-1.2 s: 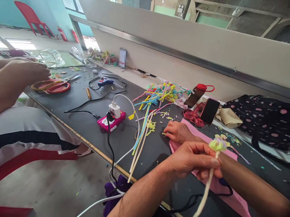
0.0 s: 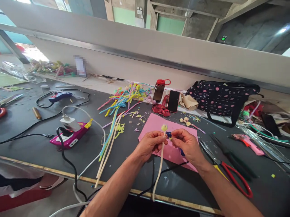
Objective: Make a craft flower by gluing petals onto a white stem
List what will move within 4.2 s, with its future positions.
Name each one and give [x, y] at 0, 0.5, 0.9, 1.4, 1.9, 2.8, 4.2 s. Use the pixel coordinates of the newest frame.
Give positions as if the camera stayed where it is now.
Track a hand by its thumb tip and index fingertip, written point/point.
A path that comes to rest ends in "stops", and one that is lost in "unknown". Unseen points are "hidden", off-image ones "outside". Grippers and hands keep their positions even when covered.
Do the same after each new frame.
pale yellow craft flower on white stem: [162, 154] [166, 157] [164, 157] [162, 159] stops
left hand: [167, 137]/[166, 140] [168, 136]/[167, 142] [167, 136]/[166, 143] [168, 138]/[167, 143] [169, 138]/[168, 144] [172, 140]/[170, 145] [173, 142]/[170, 147]
right hand: [171, 139]/[172, 136] [171, 140]/[171, 136] [180, 140]/[177, 141] [176, 141]/[172, 139] [177, 139]/[172, 137] [172, 144]/[172, 144] [174, 142]/[175, 145]

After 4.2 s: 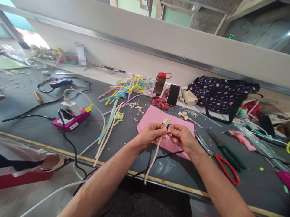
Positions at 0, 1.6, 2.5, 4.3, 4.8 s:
pale yellow craft flower on white stem: [159, 146] [158, 141] [159, 143] [189, 164] [160, 144]
left hand: [169, 129]/[165, 135] [166, 121]/[162, 128] [170, 122]/[166, 130] [220, 126]/[206, 139] [171, 120]/[168, 126]

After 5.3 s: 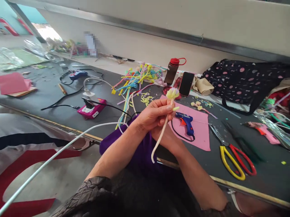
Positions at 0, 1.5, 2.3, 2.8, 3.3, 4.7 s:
pale yellow craft flower on white stem: [165, 124] [169, 117] [170, 120] stops
purple cloth: [138, 148] [175, 151] [172, 148] stops
green-handled shears: [243, 142] [243, 142] [243, 142] [243, 142] [231, 130] [278, 128]
left hand: [175, 109]/[172, 112] [176, 102]/[173, 104] [177, 104]/[174, 106] [176, 104]/[174, 106] [176, 104]/[173, 106] [174, 103]/[172, 106]
right hand: [151, 119]/[150, 117] [238, 162]/[240, 157] [227, 162]/[223, 159] [232, 149]/[230, 148] [230, 136]/[232, 137] [266, 126]/[272, 128]

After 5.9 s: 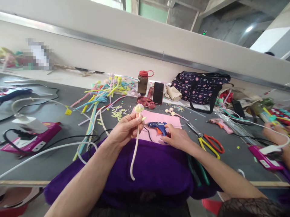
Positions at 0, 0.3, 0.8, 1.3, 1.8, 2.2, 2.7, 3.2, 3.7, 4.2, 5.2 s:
pale yellow craft flower on white stem: [137, 140] [137, 141] [138, 140] [138, 139] [136, 139] [146, 144] [149, 147] stops
blue hot glue gun: [159, 127] [159, 124] [160, 121] stops
left hand: [143, 120]/[141, 123] [143, 121]/[141, 124] [142, 120]/[141, 123] [143, 119]/[141, 121] [141, 119]/[138, 121] [151, 123]/[149, 128] [155, 126]/[153, 132] [155, 127]/[156, 132] [154, 125]/[154, 132] [157, 127]/[155, 133] [155, 126]/[152, 132]
right hand: [164, 137]/[165, 128] [169, 126]/[168, 118] [158, 135]/[154, 127] [172, 123]/[167, 122] [186, 125]/[180, 123] [166, 130]/[164, 131] [157, 127]/[158, 130] [157, 126]/[158, 131] [160, 121]/[156, 128] [157, 128]/[157, 131] [167, 121]/[166, 125]

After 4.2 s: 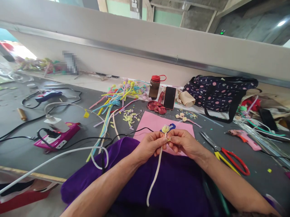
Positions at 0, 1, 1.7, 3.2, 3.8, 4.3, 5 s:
pale yellow craft flower on white stem: [159, 160] [158, 159] [157, 156] [154, 154] [153, 155] [153, 159] [156, 153]
blue hot glue gun: [172, 127] [172, 127] [172, 127] [185, 117] [191, 116] [196, 122] [192, 137]
left hand: [168, 137]/[166, 143] [167, 135]/[163, 142] [166, 134]/[162, 139] [161, 131]/[158, 137] [160, 131]/[158, 137] [160, 133]/[158, 138] [158, 129]/[158, 137]
right hand: [169, 138]/[169, 141] [180, 131]/[179, 135] [217, 156]/[217, 160] [192, 128]/[184, 121] [190, 127]/[190, 122] [192, 136]/[190, 127] [190, 153]/[184, 145]

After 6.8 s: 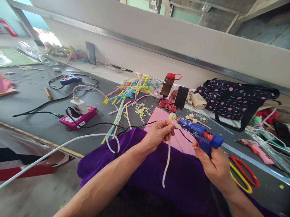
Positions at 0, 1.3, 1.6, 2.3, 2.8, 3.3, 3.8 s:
pale yellow craft flower on white stem: [169, 146] [168, 146] [168, 146] [166, 143] [165, 146] [167, 154] [170, 156]
blue hot glue gun: [202, 134] [199, 135] [199, 134] [209, 127] [191, 126] [188, 128] [188, 128]
left hand: [176, 125]/[173, 131] [175, 123]/[172, 130] [175, 123]/[172, 130] [172, 120]/[169, 128] [172, 121]/[169, 129] [181, 133]/[177, 141] [185, 139]/[180, 145]
right hand: [196, 150]/[195, 146] [195, 150]/[194, 145] [195, 149]/[194, 145] [203, 142]/[200, 136] [192, 133]/[190, 132] [190, 140]/[187, 135] [191, 143]/[188, 144]

